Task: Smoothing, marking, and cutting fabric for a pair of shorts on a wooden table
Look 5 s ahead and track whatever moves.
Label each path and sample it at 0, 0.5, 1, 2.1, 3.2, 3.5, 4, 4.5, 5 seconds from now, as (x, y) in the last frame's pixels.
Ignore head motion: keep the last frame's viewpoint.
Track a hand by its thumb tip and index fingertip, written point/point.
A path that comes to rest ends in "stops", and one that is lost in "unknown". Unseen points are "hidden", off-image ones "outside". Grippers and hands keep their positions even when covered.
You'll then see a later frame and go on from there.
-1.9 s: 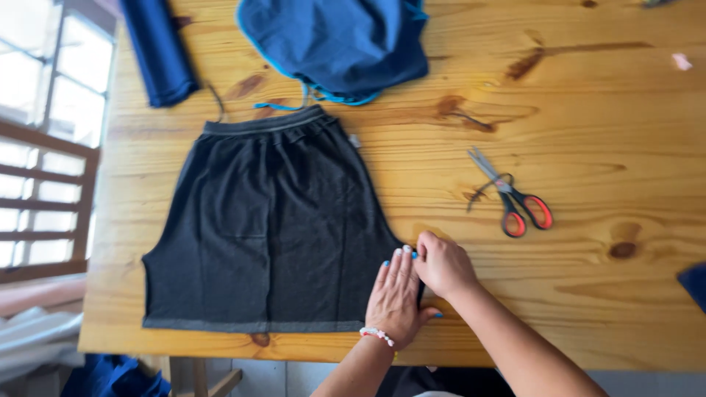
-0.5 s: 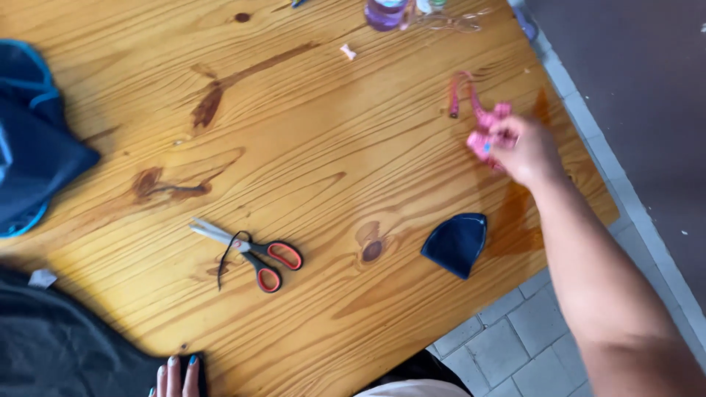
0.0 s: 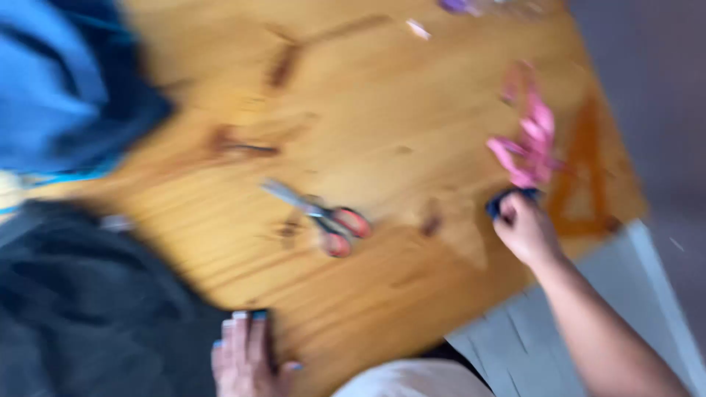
small navy fabric piece: (507, 201) (495, 210) (495, 210) hidden hidden hidden hidden hidden hidden
small light blue tailor's chalk: hidden (447, 239) (536, 229) (216, 378) (125, 354) (128, 360) (131, 362) stops
left hand: (300, 365)/(261, 319) (259, 371)/(222, 320) (262, 365)/(226, 310) (210, 347)/(183, 324) (218, 314)/(168, 283) (217, 313)/(168, 284) (222, 316)/(167, 284) stops
right hand: (497, 227)/(501, 215) (196, 252)/(181, 235) (541, 235)/(539, 220) (276, 292)/(268, 291) (192, 293)/(190, 294) (199, 298)/(193, 302) (197, 299)/(192, 303) (203, 305)/(196, 311) (197, 305)/(193, 308)

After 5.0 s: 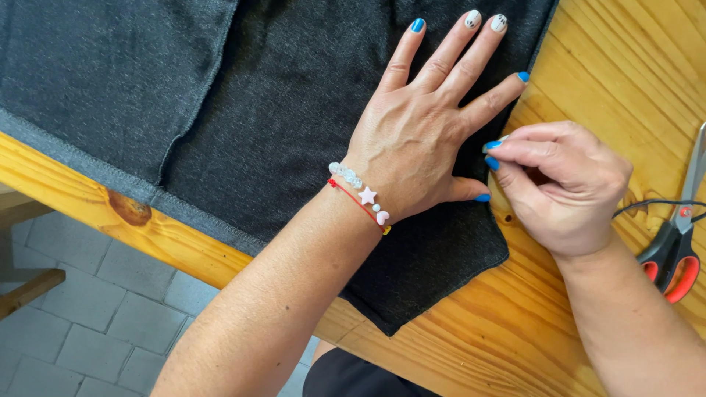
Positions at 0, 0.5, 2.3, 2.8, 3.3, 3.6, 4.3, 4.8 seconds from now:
small light blue tailor's chalk: (487, 154) (481, 161) (572, 243) (482, 306) (470, 282) (505, 205) (500, 156) (497, 151)
right hand: (494, 150)/(495, 149) (488, 155)/(488, 156) (579, 252)/(580, 238) (495, 314)/(499, 308) (484, 290)/(476, 284) (516, 211)/(514, 206) (511, 158)/(509, 155) (509, 152)/(503, 150)

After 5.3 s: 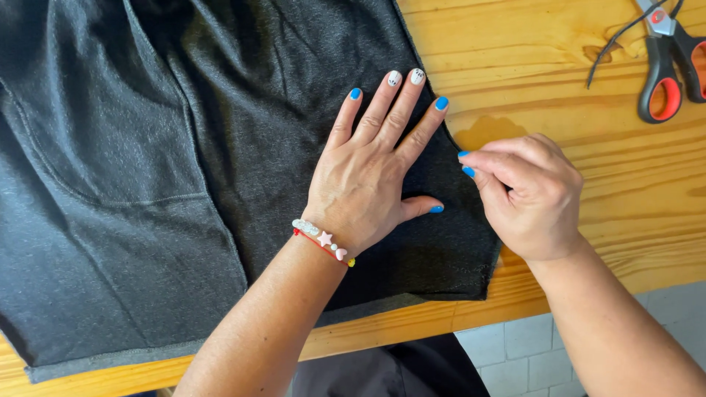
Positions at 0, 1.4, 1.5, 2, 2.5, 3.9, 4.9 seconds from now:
small light blue tailor's chalk: (462, 162) (469, 170) (477, 173) (488, 172) (492, 179) (506, 185) (487, 185)
left hand: (435, 211)/(444, 103) (432, 228)/(468, 149) (431, 228)/(467, 150) (432, 229)/(469, 149) (437, 238)/(478, 162) (448, 237)/(490, 164) (449, 234)/(487, 163)
right hand: (470, 155)/(466, 158) (480, 164)/(474, 165) (488, 167)/(481, 167) (502, 168)/(495, 167) (503, 173)/(501, 174) (518, 183)/(517, 184) (502, 180)/(494, 181)

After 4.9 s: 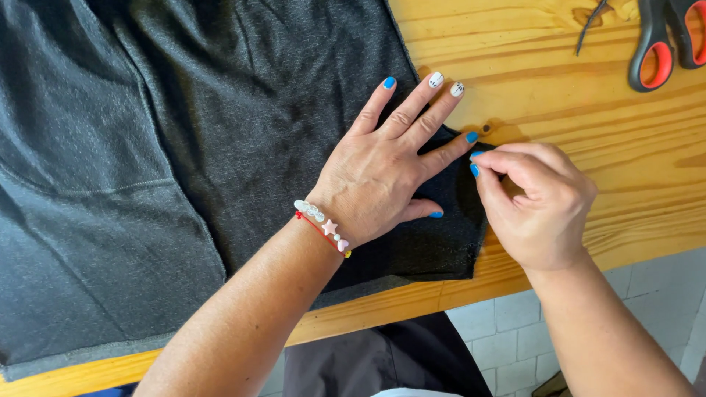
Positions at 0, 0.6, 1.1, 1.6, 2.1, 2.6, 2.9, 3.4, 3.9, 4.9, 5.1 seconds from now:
small light blue tailor's chalk: (472, 161) (468, 182) (474, 186) (464, 224) (458, 256) (451, 275) (476, 264) (457, 271) (472, 238) (482, 157) (480, 152)
left hand: (434, 213)/(473, 137) (432, 215)/(480, 144) (454, 223)/(480, 144) (446, 203)/(478, 146) (445, 204)/(477, 147) (444, 203)/(476, 148) (451, 221)/(479, 168) (442, 305)/(454, 276) (448, 302)/(461, 278) stops
right hand: (488, 155)/(480, 156) (483, 177)/(474, 180) (488, 179)/(482, 181) (473, 217)/(467, 224) (467, 251)/(461, 255) (460, 270)/(455, 273) (485, 265)/(483, 267) (470, 268)/(468, 274) (479, 231)/(478, 238) (490, 145)/(489, 153) (491, 138)/(489, 145)

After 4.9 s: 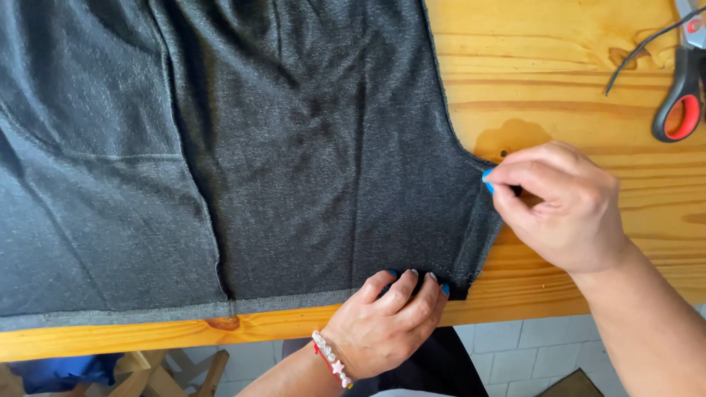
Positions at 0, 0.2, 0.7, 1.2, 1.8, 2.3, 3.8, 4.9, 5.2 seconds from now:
small light blue tailor's chalk: (485, 179) (485, 174) (563, 212) (367, 257) outside outside outside outside outside
left hand: (429, 317)/(445, 296) (429, 315)/(444, 296) (440, 359)/(440, 313) (84, 386)/(53, 347) outside outside outside outside outside
right hand: (496, 168)/(493, 176) (498, 162)/(494, 169) (567, 218)/(581, 207) (346, 262)/(348, 251) outside outside outside outside outside

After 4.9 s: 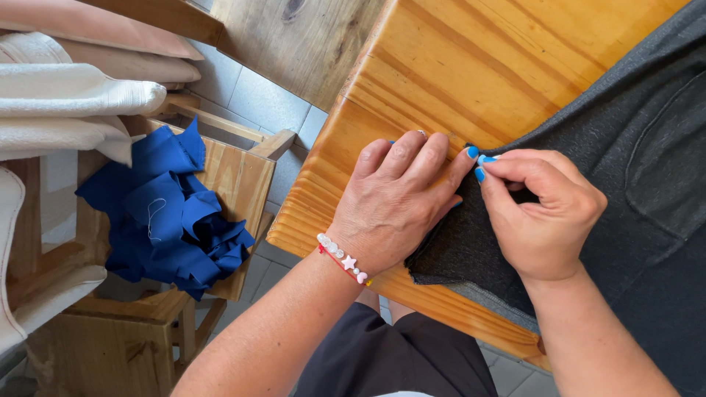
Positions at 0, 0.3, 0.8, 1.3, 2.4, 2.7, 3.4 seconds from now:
small light blue tailor's chalk: (481, 163) (469, 189) (448, 240) (427, 290) (515, 163) (459, 264) (450, 253)
dark gray shorts: (662, 210) (662, 210) (662, 210) (662, 210) (652, 211) stops
left hand: (461, 191)/(468, 154) (456, 182)/(467, 155) (458, 182)/(466, 156) (456, 190)/(469, 158) (402, 281)/(394, 259) (439, 299)/(448, 281) (423, 299)/(424, 293)
right hand: (489, 162)/(489, 167) (480, 188)/(477, 196) (456, 241)/(453, 250) (439, 285)/(440, 295) (521, 160)/(522, 158) (470, 262)/(466, 261) (456, 258)/(451, 258)

